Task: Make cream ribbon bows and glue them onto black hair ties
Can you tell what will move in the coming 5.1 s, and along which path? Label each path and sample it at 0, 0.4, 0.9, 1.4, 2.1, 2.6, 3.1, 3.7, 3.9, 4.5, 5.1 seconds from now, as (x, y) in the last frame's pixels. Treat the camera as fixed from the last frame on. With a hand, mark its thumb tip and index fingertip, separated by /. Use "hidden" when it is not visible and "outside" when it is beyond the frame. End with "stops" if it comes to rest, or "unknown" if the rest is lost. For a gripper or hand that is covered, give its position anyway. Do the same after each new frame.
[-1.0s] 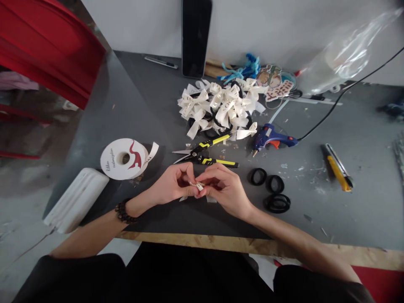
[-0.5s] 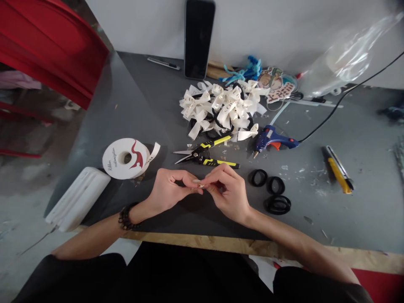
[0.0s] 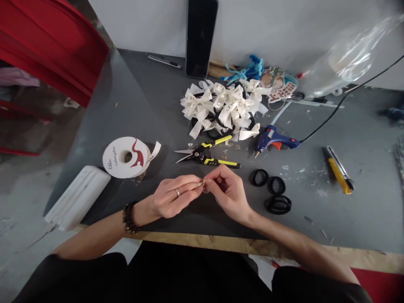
cream ribbon bow: (203, 183) (204, 179) (203, 180) (201, 189) (200, 176) (202, 177) (201, 171) (204, 177) (203, 177) (198, 175) (198, 175)
left hand: (200, 188)/(203, 192) (196, 193)/(202, 196) (196, 184)/(195, 190) (206, 191)/(191, 185) (202, 178)/(192, 173) (202, 183)/(190, 176) (192, 170)/(186, 165) (200, 185)/(197, 162) (204, 192)/(207, 167) (204, 181)/(202, 161) (207, 191)/(203, 169)
right hand: (206, 178)/(206, 184) (204, 177)/(205, 180) (207, 180)/(207, 175) (207, 180)/(204, 180) (205, 182)/(204, 182) (206, 177)/(207, 179) (217, 173)/(213, 172) (214, 175)/(212, 177) (214, 176)/(212, 177) (223, 168)/(220, 170) (218, 169)/(217, 171)

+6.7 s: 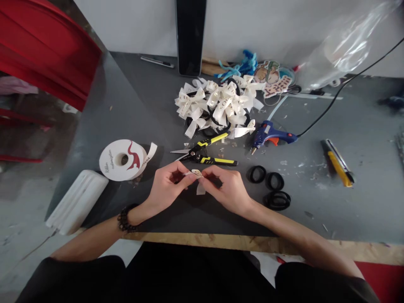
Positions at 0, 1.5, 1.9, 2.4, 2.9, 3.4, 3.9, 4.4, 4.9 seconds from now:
left hand: (198, 176)/(189, 180) (197, 178)/(196, 177) (199, 180)/(201, 181) (193, 184)/(202, 183) (192, 174)/(201, 181) (199, 180)/(198, 171) (200, 178)/(199, 178) (196, 175)/(195, 173) (197, 177)/(193, 167)
right hand: (201, 179)/(201, 182) (200, 175)/(201, 178) (200, 177)/(202, 180) (201, 176)/(203, 180) (205, 175)/(204, 177) (204, 185)/(203, 167) (203, 178)/(202, 174) (203, 179)/(206, 183) (205, 183)/(203, 168)

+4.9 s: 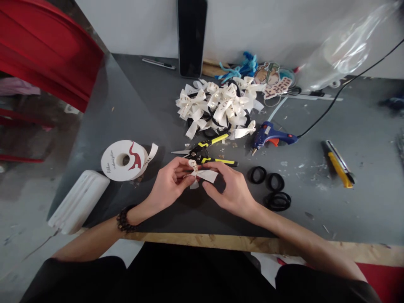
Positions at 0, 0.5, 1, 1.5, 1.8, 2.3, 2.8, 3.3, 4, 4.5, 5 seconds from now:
cream ribbon bow: (196, 173) (203, 180) (203, 180) (203, 180) (204, 178) (205, 182) (201, 180) (200, 182) (199, 185) (202, 184) (199, 187)
left hand: (199, 178)/(194, 168) (201, 186)/(197, 174) (203, 189)/(197, 177) (204, 194)/(203, 177) (201, 180)/(198, 171) (199, 182)/(202, 178) (200, 180)/(191, 178) (200, 180)/(199, 179) (200, 183)/(196, 183) (201, 184)/(199, 184) (202, 185)/(199, 186)
right hand: (206, 184)/(204, 169) (201, 185)/(200, 178) (202, 180)/(207, 188) (203, 180)/(206, 187) (205, 178)/(206, 181) (205, 178)/(205, 177) (204, 180)/(210, 178) (205, 181)/(200, 177) (206, 183)/(202, 185) stops

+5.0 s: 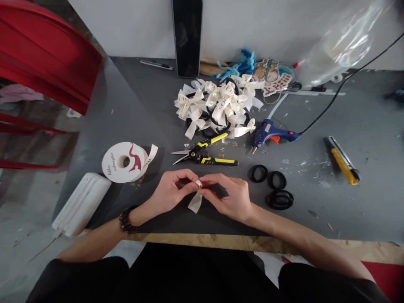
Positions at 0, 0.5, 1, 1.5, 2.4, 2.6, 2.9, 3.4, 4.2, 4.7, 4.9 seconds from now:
cream ribbon bow: (198, 187) (198, 186) (198, 187) (200, 187) (199, 186) (200, 185) (199, 188) (199, 180) (199, 175) (200, 177) (202, 182)
right hand: (202, 187)/(201, 182) (205, 185)/(201, 186) (203, 187)/(201, 184) (200, 188)/(200, 177) (202, 187)/(203, 180) (203, 186)/(203, 180) (200, 188)/(201, 183) (204, 180)/(204, 181) (204, 184)/(208, 187) (205, 179)/(206, 184) (206, 184)/(206, 190)

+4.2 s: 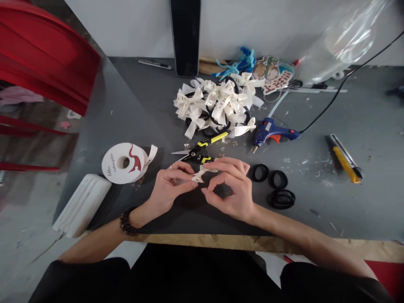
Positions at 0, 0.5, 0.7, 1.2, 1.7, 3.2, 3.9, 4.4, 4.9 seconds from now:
cream ribbon bow: (199, 175) (200, 178) (203, 182) (201, 180) (197, 185) (196, 185) (196, 182) (199, 175) (199, 181)
left hand: (199, 186)/(196, 181) (201, 188)/(200, 185) (200, 189)/(199, 185) (197, 182)/(197, 184) (202, 194)/(199, 188) (197, 176)/(196, 179) (190, 173)/(194, 161) (196, 176)/(193, 166) (203, 186)/(199, 169)
right hand: (204, 185)/(209, 187) (205, 179)/(207, 184) (206, 184)/(207, 190) (202, 187)/(203, 173) (204, 187)/(199, 188) (198, 185)/(196, 188) (198, 185)/(198, 174) (207, 175)/(205, 171) (203, 180)/(206, 177)

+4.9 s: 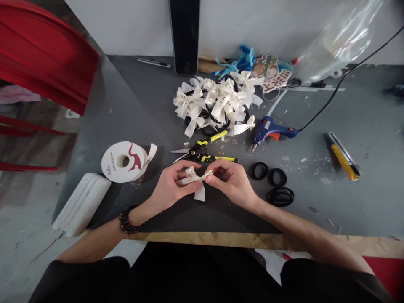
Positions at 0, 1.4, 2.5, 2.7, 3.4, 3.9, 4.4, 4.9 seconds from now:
cream ribbon bow: (199, 178) (198, 186) (196, 185) (197, 185) (199, 187) (198, 185) (199, 182) (199, 176)
left hand: (203, 184)/(198, 167) (202, 187)/(199, 184) (201, 186)/(196, 186) (202, 184)/(196, 186) (200, 184)/(198, 192) (202, 184)/(200, 186) (200, 181)/(200, 186) (196, 178)/(204, 168)
right hand: (203, 178)/(206, 175) (205, 185)/(202, 180) (205, 184)/(199, 182) (205, 183)/(200, 182) (208, 183)/(201, 182) (207, 183)/(201, 184) (204, 182)/(200, 178) (202, 178)/(203, 169)

